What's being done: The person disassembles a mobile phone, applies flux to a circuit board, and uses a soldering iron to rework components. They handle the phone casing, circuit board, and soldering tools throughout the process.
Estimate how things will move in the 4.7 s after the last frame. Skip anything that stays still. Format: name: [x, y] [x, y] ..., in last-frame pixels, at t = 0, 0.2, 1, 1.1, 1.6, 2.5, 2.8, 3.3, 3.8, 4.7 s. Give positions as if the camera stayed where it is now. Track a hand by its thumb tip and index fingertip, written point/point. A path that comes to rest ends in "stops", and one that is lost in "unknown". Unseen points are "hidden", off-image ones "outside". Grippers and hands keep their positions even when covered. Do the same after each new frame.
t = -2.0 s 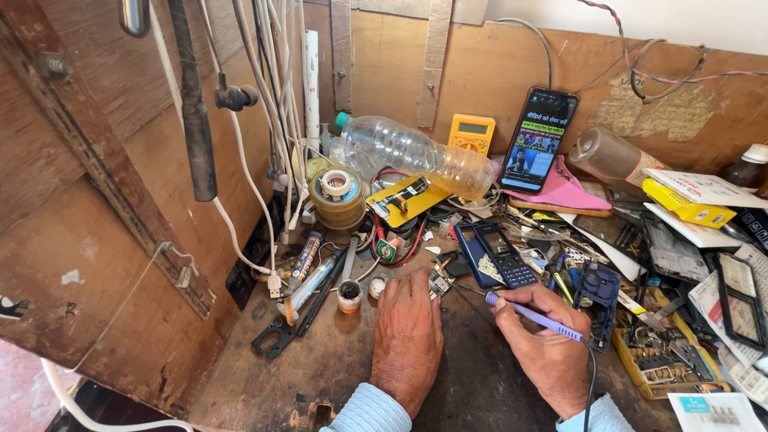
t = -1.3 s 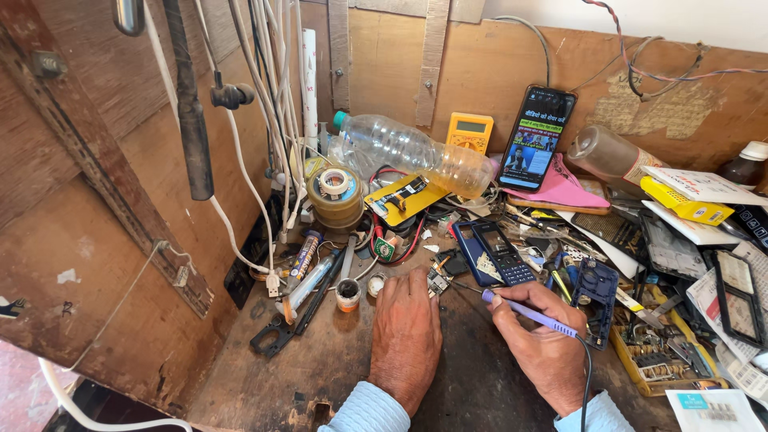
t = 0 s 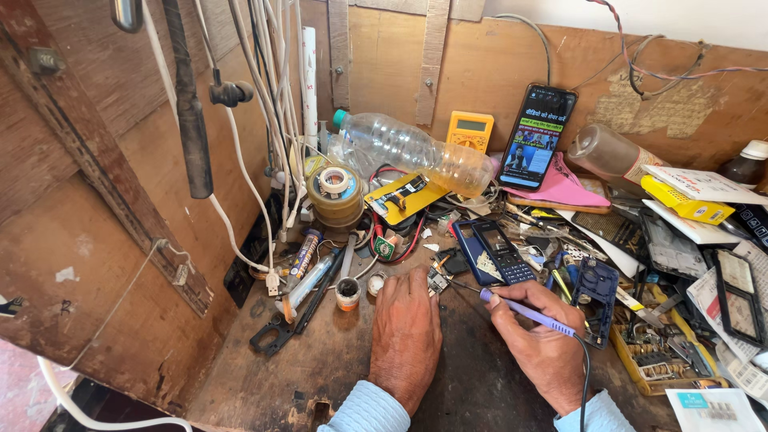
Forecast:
purple soldering iron: [528, 312] [530, 312] [531, 314] [531, 315] [530, 314] [533, 313] [530, 314] [530, 314] [534, 314] [593, 372]
left hand: [434, 301]/[424, 271] [434, 300]/[425, 269] [434, 301]/[425, 270] [434, 301]/[425, 270] [434, 301]/[424, 271] [434, 301]/[424, 271] [434, 301]/[425, 269] [434, 301]/[424, 270] [434, 301]/[424, 271] [437, 315]/[425, 288]
right hand: [496, 302]/[494, 294] [498, 302]/[496, 294] [495, 303]/[496, 297] [495, 303]/[496, 298] [494, 303]/[497, 299] [497, 303]/[499, 297] [495, 304]/[497, 297] [496, 304]/[497, 297] [501, 302]/[503, 294] [557, 350]/[553, 327]

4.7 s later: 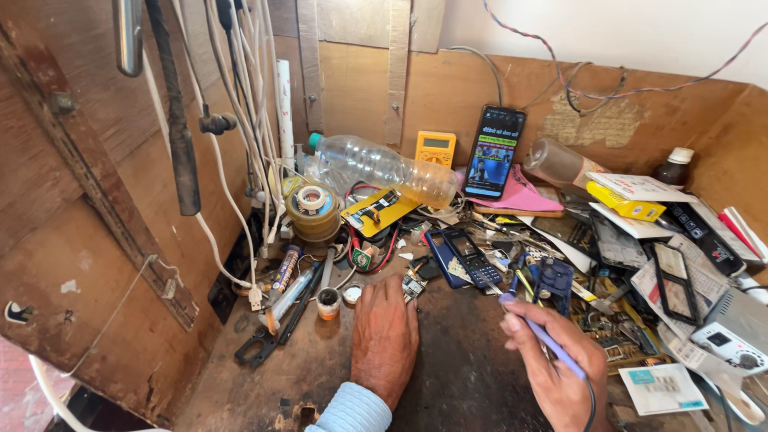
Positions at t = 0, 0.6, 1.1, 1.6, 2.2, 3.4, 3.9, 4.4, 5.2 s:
purple soldering iron: [540, 332] [615, 382] outside outside outside outside outside outside hidden
phone circuit board with screen: [413, 286] [413, 286] [413, 286] [413, 286] [413, 286] [413, 286] [413, 286] [413, 286] [434, 280]
flat black phone battery: [428, 270] [428, 270] [428, 270] [428, 270] [428, 270] [440, 272] [442, 270] [455, 250] [497, 248]
left hand: [414, 306]/[401, 282] [429, 300]/[408, 274] [438, 293]/[401, 267] [439, 289]/[402, 265] [439, 282]/[404, 259] [445, 289]/[419, 268] [446, 266]/[431, 261] [461, 245]/[454, 239] [443, 294]/[424, 269]
right hand: [515, 323]/[511, 304] [589, 370]/[581, 341] outside outside [756, 370]/[762, 360] [719, 374]/[729, 363] [694, 388]/[705, 375] [574, 354]/[589, 333] [565, 355]/[578, 333]

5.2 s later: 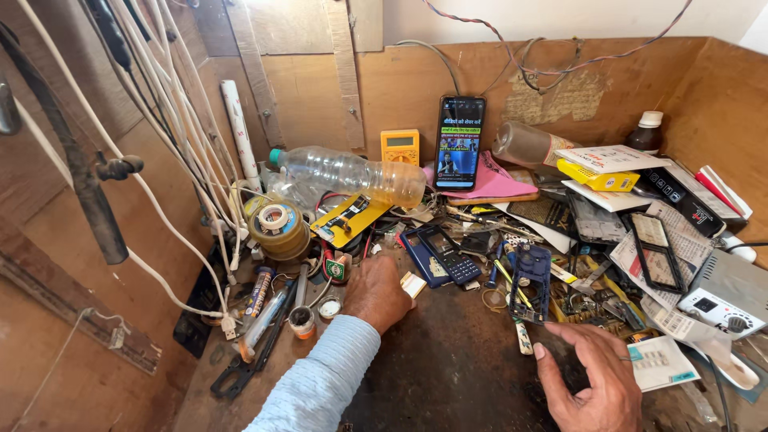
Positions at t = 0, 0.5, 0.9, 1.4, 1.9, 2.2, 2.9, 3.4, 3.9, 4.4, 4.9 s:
phone circuit board with screen: [409, 286] [404, 274] [393, 290] [376, 298] [362, 305] [354, 306] [336, 303] stops
left hand: [414, 302]/[393, 277] [398, 283]/[389, 269] [396, 308]/[382, 275] [383, 313]/[369, 277] [381, 314]/[361, 279] [378, 314]/[357, 277] [375, 312]/[349, 271] [374, 312]/[350, 271] [373, 311]/[338, 269] stops
right hand: [541, 351]/[553, 327] [540, 351]/[552, 327] [538, 351]/[549, 327] [533, 353]/[543, 332] [464, 325]/[468, 310] [402, 293]/[409, 279] [390, 294]/[385, 275] [389, 300]/[378, 281] [387, 292]/[377, 275] [381, 296]/[372, 280] [393, 282]/[390, 265]

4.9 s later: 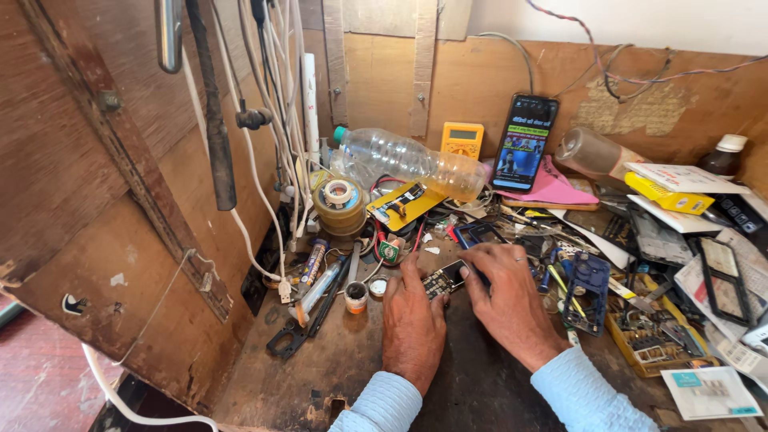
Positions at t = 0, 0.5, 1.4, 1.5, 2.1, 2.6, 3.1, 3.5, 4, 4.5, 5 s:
phone circuit board with screen: [445, 280] [443, 290] [466, 281] [467, 278] [464, 280] [467, 278] [465, 280] [461, 283] [451, 287] [442, 297] [445, 295]
left hand: [442, 299]/[415, 252] [447, 301]/[415, 255] [449, 278]/[429, 250] [448, 270]/[431, 248] [445, 267]/[426, 254] [444, 268]/[431, 251] [440, 275]/[425, 254] [447, 304]/[440, 274] [438, 313]/[433, 280] [447, 313]/[429, 263] [443, 309]/[433, 264]
right hand: [465, 272]/[463, 255] [473, 278]/[480, 272] [464, 275]/[466, 285] [463, 276]/[465, 287] [464, 274]/[467, 286] [464, 273]/[465, 286] [464, 275]/[464, 287] [464, 274]/[464, 287] [465, 276]/[466, 274] [485, 278]/[470, 287] [487, 282]/[479, 285]

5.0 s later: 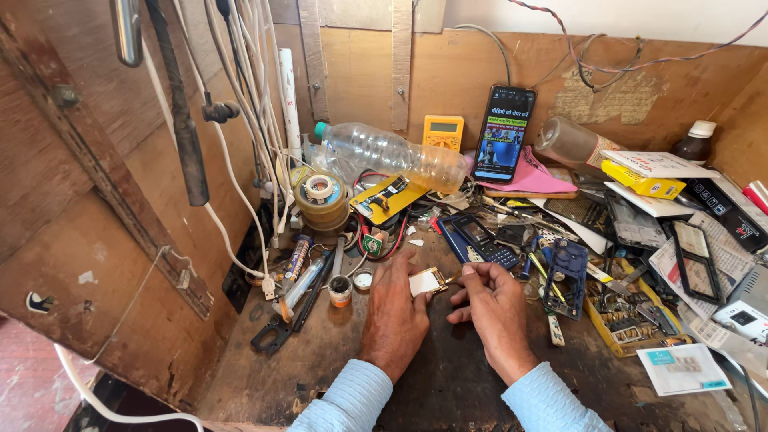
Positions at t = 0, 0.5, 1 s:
right hand: [468, 269]/[461, 273] [484, 275]/[477, 271] [661, 295]/[651, 288]

